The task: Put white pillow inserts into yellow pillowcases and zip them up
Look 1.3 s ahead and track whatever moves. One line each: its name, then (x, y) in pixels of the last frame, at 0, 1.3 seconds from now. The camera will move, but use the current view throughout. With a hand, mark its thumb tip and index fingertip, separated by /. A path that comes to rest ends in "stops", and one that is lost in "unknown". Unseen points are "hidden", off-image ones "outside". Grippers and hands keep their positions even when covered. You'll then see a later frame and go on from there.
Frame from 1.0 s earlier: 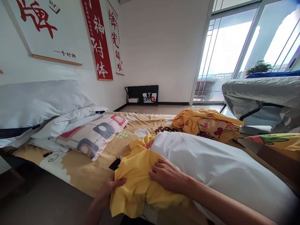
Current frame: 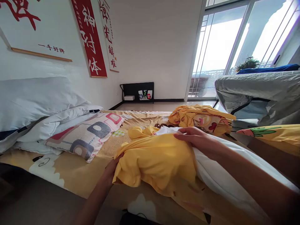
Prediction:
white pillow insert: (225, 170) (212, 158)
yellow pillowcase with pink print: (157, 161) (142, 179)
left hand: (126, 155)/(130, 154) (119, 172)/(124, 165)
right hand: (174, 134)/(177, 139) (144, 174)/(143, 176)

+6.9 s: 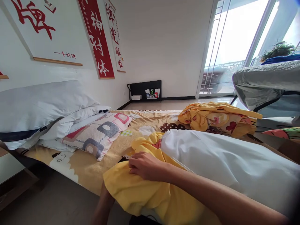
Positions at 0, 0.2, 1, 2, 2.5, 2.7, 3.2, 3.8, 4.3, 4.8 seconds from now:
white pillow insert: (227, 162) (227, 162) (227, 162) (254, 157) (260, 165) (263, 166) (245, 161) (238, 157) (235, 154) (231, 153)
yellow pillowcase with pink print: (148, 181) (151, 183) (146, 184) (134, 154) (137, 155) (137, 155) (138, 156) (138, 161) (138, 149) (139, 147)
right hand: (129, 173)/(133, 172) (127, 175)/(131, 172) (178, 143)/(175, 138) (200, 140)/(188, 135) (192, 179)/(183, 159) (177, 156)/(185, 148) (165, 153)/(162, 153) (172, 148)/(167, 142) (176, 129)/(173, 131) (173, 130)/(173, 132)

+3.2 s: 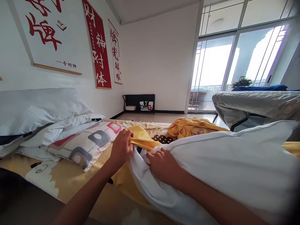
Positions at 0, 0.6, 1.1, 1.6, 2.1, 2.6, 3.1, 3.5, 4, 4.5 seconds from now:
white pillow insert: (216, 170) (211, 166) (210, 164) (206, 163) (215, 166) (212, 166) (211, 166) (210, 167) (217, 167) (214, 167)
yellow pillowcase with pink print: (127, 164) (127, 170) (127, 158) (128, 155) (140, 159) (138, 157) (139, 154) (134, 157) (133, 156) (135, 161)
left hand: (127, 144)/(133, 139) (136, 144)/(137, 143) (141, 144)/(145, 141) (141, 144)/(142, 146) (156, 149)/(157, 148) (133, 133)/(133, 133) (133, 124)/(131, 117) (154, 145)/(153, 140) (138, 141)/(141, 138) (144, 153)/(138, 153)
right hand: (152, 162)/(150, 162) (157, 156)/(154, 152) (162, 140)/(160, 142) (160, 141)/(160, 142) (171, 145)/(165, 141) (167, 148)/(160, 143) (168, 145)/(161, 141) (167, 150)/(156, 143) (165, 148)/(157, 147) (168, 143)/(159, 138)

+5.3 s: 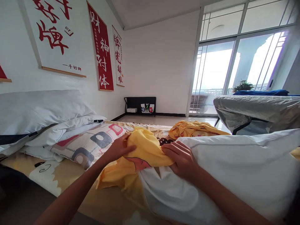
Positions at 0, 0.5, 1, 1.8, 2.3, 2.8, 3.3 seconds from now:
yellow pillowcase with pink print: (135, 159) (137, 161) (128, 162) (131, 166) (132, 162) (134, 164) (132, 161)
left hand: (133, 146)/(134, 136) (133, 144)/(134, 142) (127, 143)/(125, 141) (132, 143)/(134, 139) (133, 137)/(129, 140) (134, 142)/(128, 139) (113, 139)/(110, 141)
right hand: (171, 155)/(162, 153) (155, 147)/(159, 151) (152, 141)/(150, 145) (149, 150)/(148, 147) (145, 149)/(149, 149) (136, 142)/(144, 144) (141, 144)/(145, 143)

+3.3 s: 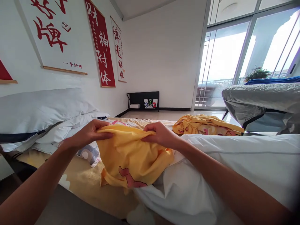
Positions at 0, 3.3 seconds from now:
left hand: (114, 136)/(110, 138) (107, 120)/(113, 124)
right hand: (142, 140)/(147, 139) (133, 124)/(136, 126)

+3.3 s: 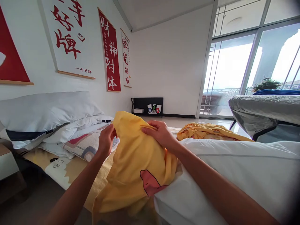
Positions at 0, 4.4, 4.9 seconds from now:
white pillow insert: (232, 178) hidden (215, 179)
yellow pillowcase with pink print: (136, 166) (131, 141) (136, 168)
left hand: (116, 124)/(120, 128) (107, 90)/(109, 88) (126, 126)/(122, 126)

